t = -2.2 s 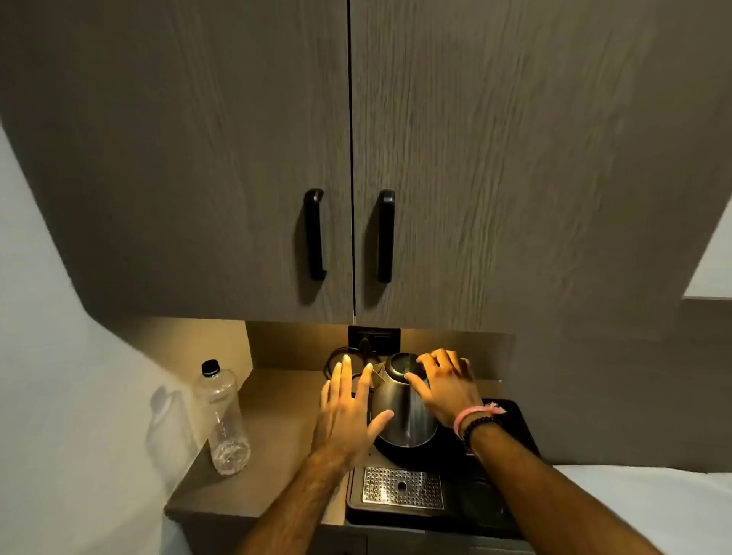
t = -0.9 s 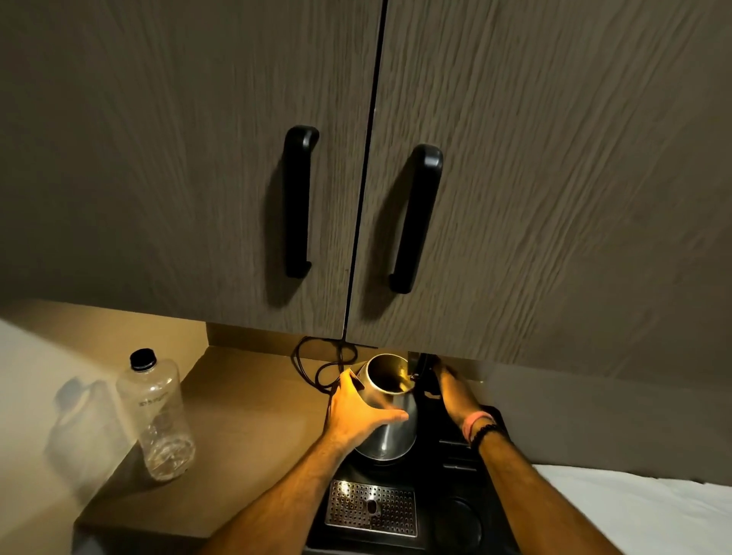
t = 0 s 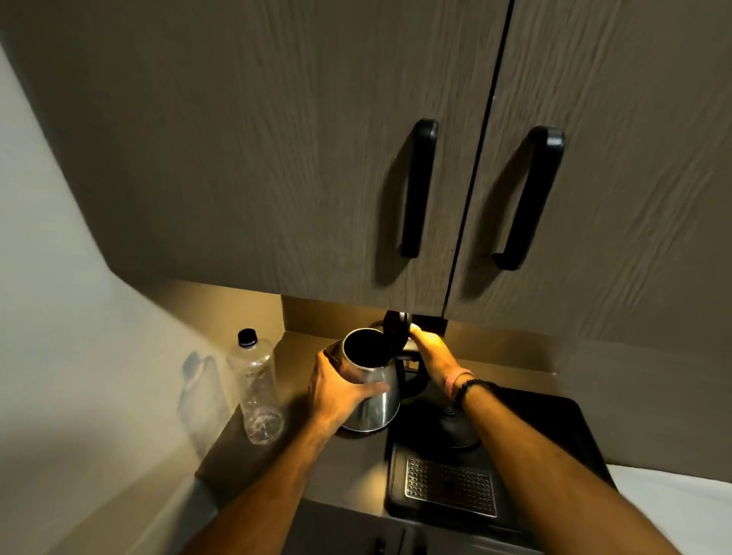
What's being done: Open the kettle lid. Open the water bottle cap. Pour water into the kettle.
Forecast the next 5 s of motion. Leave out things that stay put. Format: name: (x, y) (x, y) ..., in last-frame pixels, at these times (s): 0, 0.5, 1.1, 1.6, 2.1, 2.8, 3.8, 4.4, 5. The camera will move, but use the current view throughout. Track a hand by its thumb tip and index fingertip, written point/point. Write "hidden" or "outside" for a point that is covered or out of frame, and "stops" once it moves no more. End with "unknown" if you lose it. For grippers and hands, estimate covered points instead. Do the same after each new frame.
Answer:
stainless steel electric kettle: (369, 386) (342, 409) stops
clear plastic water bottle: (256, 389) (256, 389) (256, 389) (256, 389) (256, 389) (256, 389) (277, 388) (239, 389) (239, 380)
black bottle cap: (247, 336) (247, 336) (246, 335) (244, 334) (279, 390) (289, 460) stops
left hand: (390, 388)/(335, 353) (358, 411)/(308, 379) (250, 332)/(245, 321) (259, 337)/(251, 331) (293, 394)/(283, 375) (296, 456)/(272, 449) (293, 418)/(285, 359) (278, 410)/(278, 362) (274, 402)/(282, 357)
right hand: (402, 321)/(389, 337) (367, 350)/(363, 367) (371, 362)/(376, 339) (360, 362)/(370, 338) (359, 359)/(376, 336) (364, 356)/(382, 335) stops

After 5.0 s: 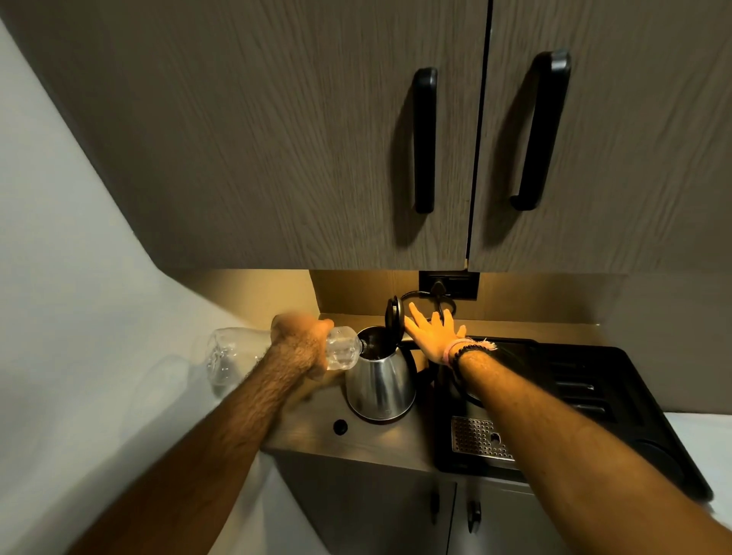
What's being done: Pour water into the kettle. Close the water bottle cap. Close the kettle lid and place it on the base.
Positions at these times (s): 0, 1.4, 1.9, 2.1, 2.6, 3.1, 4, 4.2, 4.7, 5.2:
clear plastic water bottle: (286, 354) (306, 356) (298, 363) (302, 363) stops
black bottle cap: (340, 427) (340, 427) (340, 427) (340, 427) (335, 397) (330, 363) (286, 321) stops
left hand: (320, 373)/(321, 332) (335, 362)/(296, 330) (328, 360)/(286, 348) (331, 371)/(288, 357) (348, 428)/(343, 423) (334, 367)/(326, 354) (294, 316)/(288, 313) (286, 320)/(285, 314) (297, 317)/(295, 302) (385, 361)/(357, 328)

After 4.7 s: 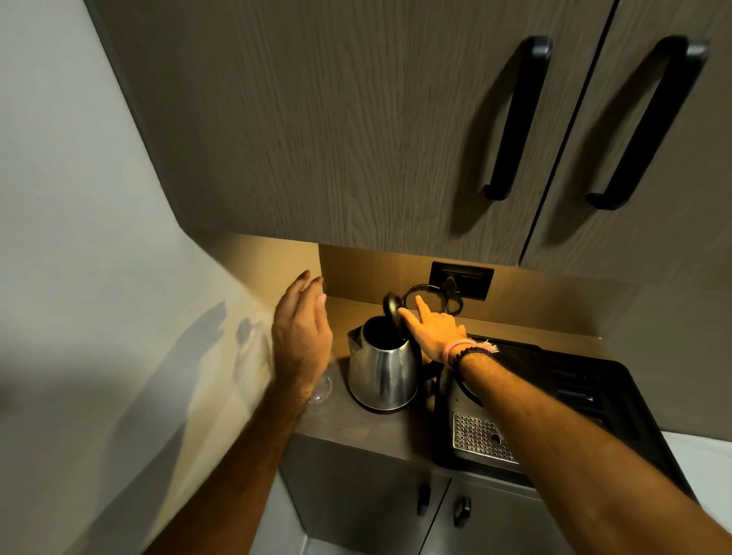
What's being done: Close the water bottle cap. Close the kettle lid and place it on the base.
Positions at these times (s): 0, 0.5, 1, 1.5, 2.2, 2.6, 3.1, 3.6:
stainless steel electric kettle: (383, 366) (390, 364) (389, 364) (394, 357) (502, 348) (512, 351) (520, 351) (518, 354)
left hand: (317, 296)/(316, 280) (397, 352)/(370, 315) (410, 366)/(341, 322) (413, 363)/(353, 319) (529, 353)/(461, 299) (542, 357)/(475, 301) (544, 360)/(469, 299) (533, 369)/(474, 301)
right hand: (403, 310)/(419, 297) (407, 317)/(422, 300) (420, 347)/(418, 331) (429, 338)/(424, 324) (545, 333)/(539, 318) (556, 339)/(550, 323) (563, 348)/(579, 323) (557, 346)/(572, 324)

